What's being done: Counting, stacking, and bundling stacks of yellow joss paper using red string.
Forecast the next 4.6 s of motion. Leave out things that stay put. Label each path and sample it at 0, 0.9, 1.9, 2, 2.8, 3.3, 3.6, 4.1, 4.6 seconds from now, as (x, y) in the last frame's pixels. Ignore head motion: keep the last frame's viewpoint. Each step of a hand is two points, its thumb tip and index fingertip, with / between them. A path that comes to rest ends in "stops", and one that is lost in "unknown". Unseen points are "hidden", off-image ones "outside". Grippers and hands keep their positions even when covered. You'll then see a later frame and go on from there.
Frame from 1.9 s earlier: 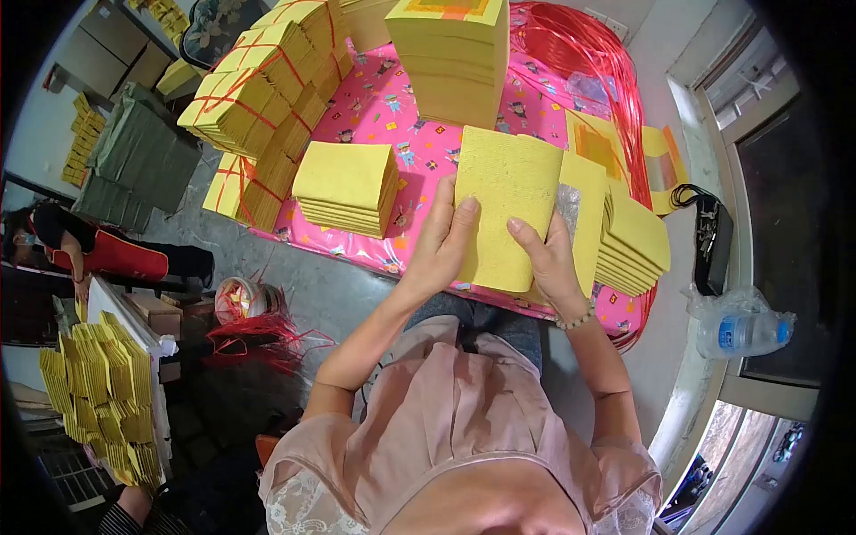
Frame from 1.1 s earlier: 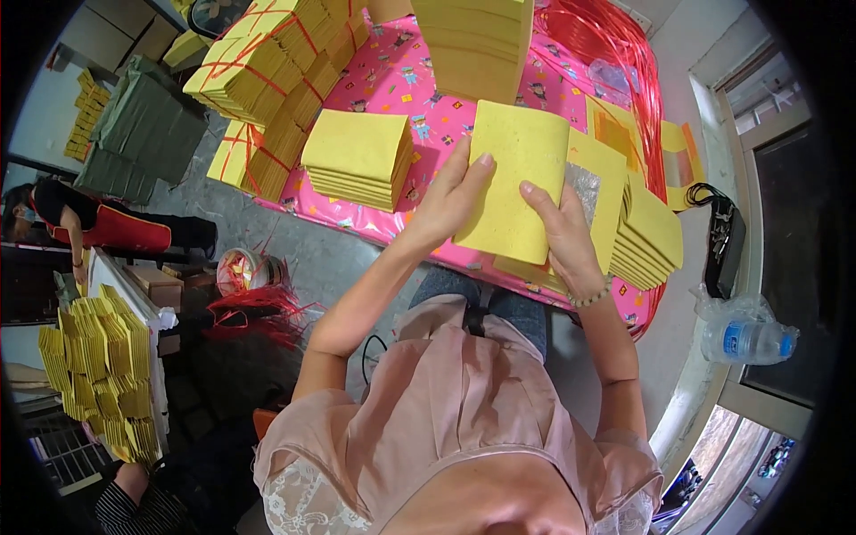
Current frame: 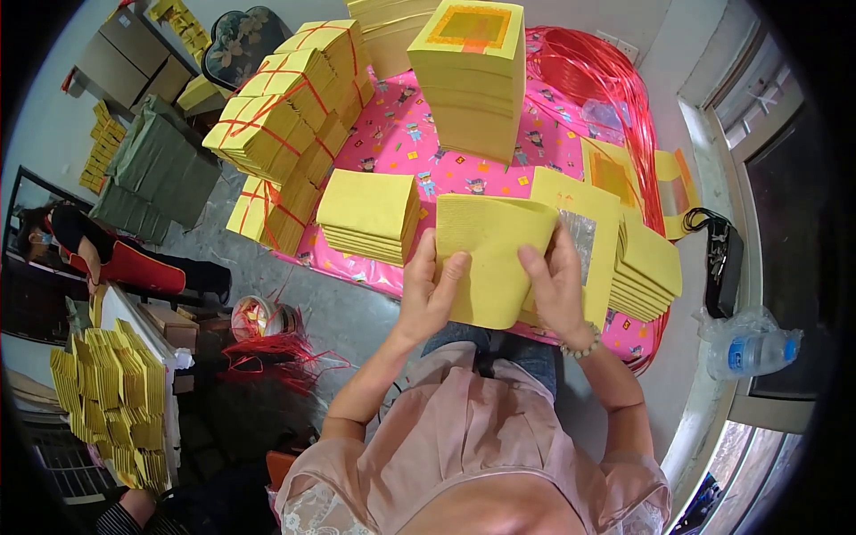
folded yellow joss paper packet: (491, 259) (423, 282) (373, 294) (368, 284) (370, 204) (377, 215) (377, 212) hidden hidden
left hand: (463, 252)/(461, 234) (398, 266)/(398, 241) (350, 279)/(349, 253) (347, 270)/(349, 243) (361, 181)/(351, 164) (361, 188)/(342, 172) (331, 208)/(286, 209) (363, 227)/(364, 232) (348, 217)/(354, 207)
right hand: (518, 248)/(523, 216) (446, 278)/(450, 290) (398, 265)/(399, 267) (396, 253)/(396, 257) (398, 215)/(401, 229) (399, 234)/(418, 240) (399, 229)/(432, 215) (397, 234)/(387, 197) (383, 235)/(399, 198)

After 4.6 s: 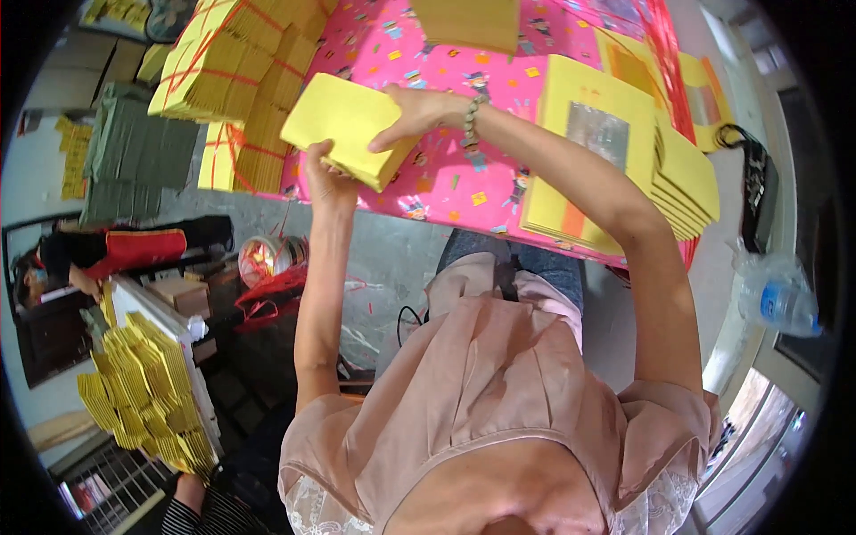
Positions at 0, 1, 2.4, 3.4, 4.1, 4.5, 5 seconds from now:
stack of folded yellow joss paper: (350, 130) (723, 147) (700, 172) (690, 171) (692, 176) (689, 177) (685, 175)
left hand: (327, 138)/(335, 125) (675, 61)/(672, 83) (692, 135)/(678, 140) (683, 145)/(671, 142) (685, 152)/(671, 152) (685, 157)/(672, 155) (685, 160)/(668, 153)
right hand: (371, 151)/(385, 105) (725, 122)/(696, 104) (677, 231)/(680, 223) (664, 226)/(689, 222) (661, 223)/(680, 219) (659, 223)/(681, 219) (657, 227)/(691, 221)

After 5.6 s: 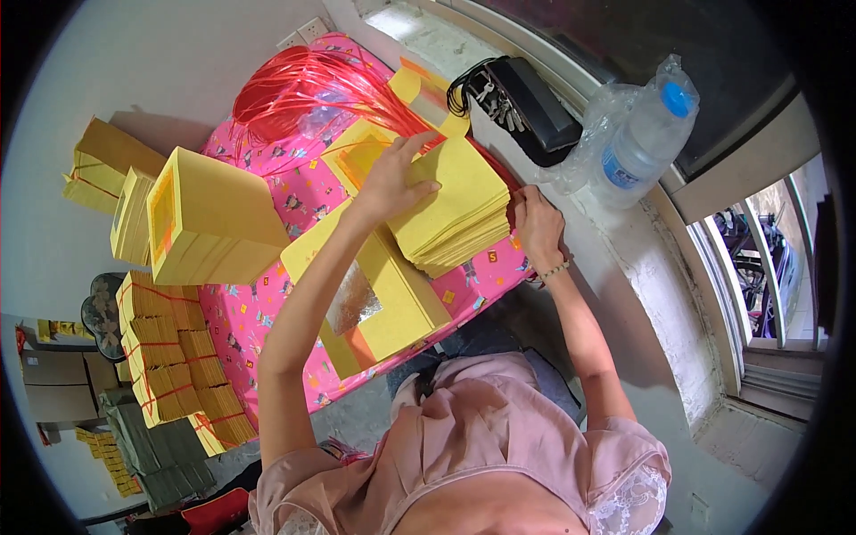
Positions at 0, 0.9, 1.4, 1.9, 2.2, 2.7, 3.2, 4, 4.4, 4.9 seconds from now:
stack of folded yellow joss paper: (452, 201) (446, 206) (446, 206) (446, 206) (446, 206) (442, 200) (438, 204) (438, 211) (448, 206) (420, 194)
red plastic string: (515, 198) (429, 177) (438, 187) (460, 213) (453, 209) (447, 206) (441, 212) (441, 225) (451, 213) (440, 238)
left hand: (435, 187)/(432, 132) (431, 176)/(436, 156) (430, 148)/(425, 149) (428, 150)/(421, 150) (425, 149)/(418, 150) (425, 144)/(426, 149) (436, 188)/(434, 187) (433, 196)/(431, 197) (424, 178)/(427, 185) (389, 146)/(411, 152)
right hand: (520, 197)/(525, 197) (440, 200)/(452, 198) (446, 216)/(455, 210) (480, 252)/(479, 249) (484, 246)/(475, 251) (478, 252)/(470, 262) (483, 260)/(475, 262) (485, 262)/(475, 261) (513, 243)/(499, 241) (517, 180)/(507, 180)

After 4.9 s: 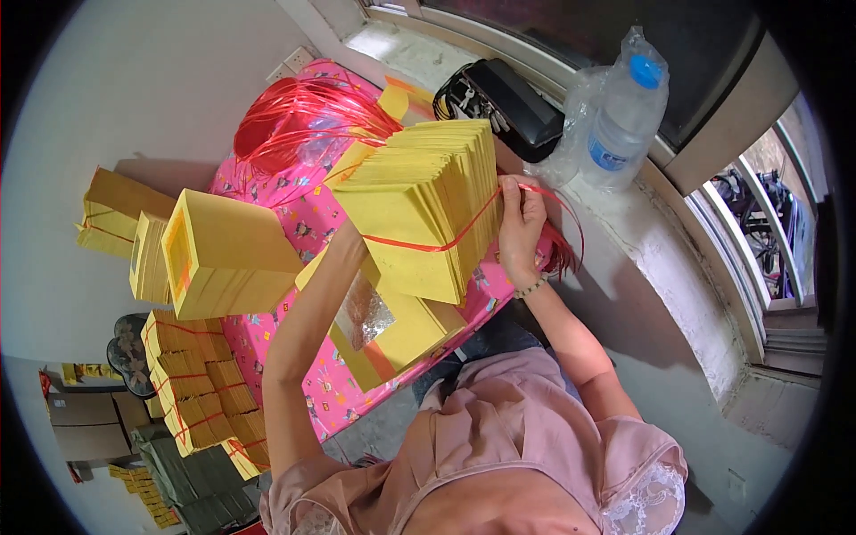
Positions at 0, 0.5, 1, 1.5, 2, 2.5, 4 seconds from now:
stack of folded yellow joss paper: (417, 207) (425, 202) (437, 204) (461, 220) (467, 232) stops
red plastic string: (444, 246) (479, 162) (503, 152) (503, 165) (466, 170) (449, 177) (460, 202)
left hand: (385, 164)/(407, 167) (377, 143)/(407, 140) (381, 155)/(395, 144) (393, 207)/(406, 192) (445, 185)/(453, 187) (480, 190)/(466, 196) (451, 209)/(456, 201)
right hand: (510, 179)/(501, 181) (475, 124)/(467, 121) (479, 164)/(474, 160) (490, 183)/(489, 182) (483, 172)/(490, 178) (461, 182)/(457, 173) (513, 171)/(522, 175)

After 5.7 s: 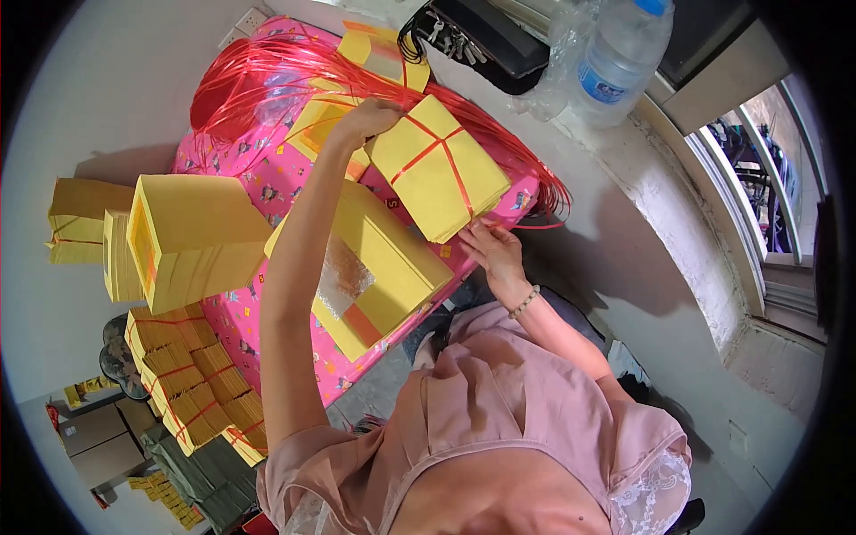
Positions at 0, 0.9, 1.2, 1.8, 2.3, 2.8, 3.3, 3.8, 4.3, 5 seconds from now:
stack of folded yellow joss paper: (437, 167) (429, 156) (436, 151) (435, 166) (428, 182) stops
red plastic string: (443, 142) (422, 148) (427, 143) (433, 152) (447, 144) (441, 147) (441, 145) (437, 146) (442, 151) (438, 138)
left hand: (411, 115)/(407, 119) (375, 114)/(382, 118) (364, 117)/(380, 114) (362, 131)/(369, 133) (359, 126)/(373, 123) (385, 131)/(394, 132) (392, 126)/(408, 130) (396, 140)/(400, 129) (377, 134)/(379, 128) (375, 150)/(374, 154)
right hand: (475, 221)/(469, 222) (501, 152)/(498, 146) (512, 145)/(510, 139) (512, 151)/(509, 143) (456, 104)/(455, 96) (411, 137)/(416, 130) (396, 122)/(401, 121) (400, 132)/(400, 130) (402, 128)/(412, 123) (443, 135)/(448, 126)

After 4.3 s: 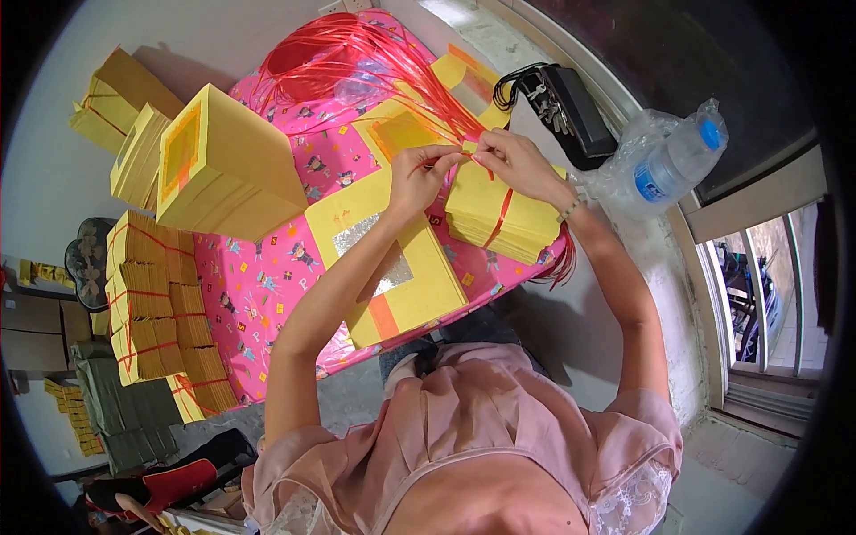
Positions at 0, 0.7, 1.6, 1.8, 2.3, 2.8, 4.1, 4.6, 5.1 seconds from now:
red plastic string: (503, 191) (501, 180) (501, 180) (500, 189) (500, 197) (497, 201) (489, 181) (508, 182) (515, 181)
left hand: (455, 154)/(458, 150) (439, 167)/(435, 171) (470, 145)/(468, 149) (479, 156)/(478, 163) (479, 158)/(476, 162) (474, 175)/(477, 165) (453, 165)/(447, 167) (465, 195)/(440, 158) (480, 196)/(454, 161)
right hand: (478, 158)/(487, 157) (511, 179)/(517, 173) (510, 172)/(513, 162) (489, 156)/(494, 147) (485, 173)/(493, 169) (493, 174)/(494, 166) (493, 165)/(504, 161) (546, 222)/(562, 196) (539, 222)/(568, 187)

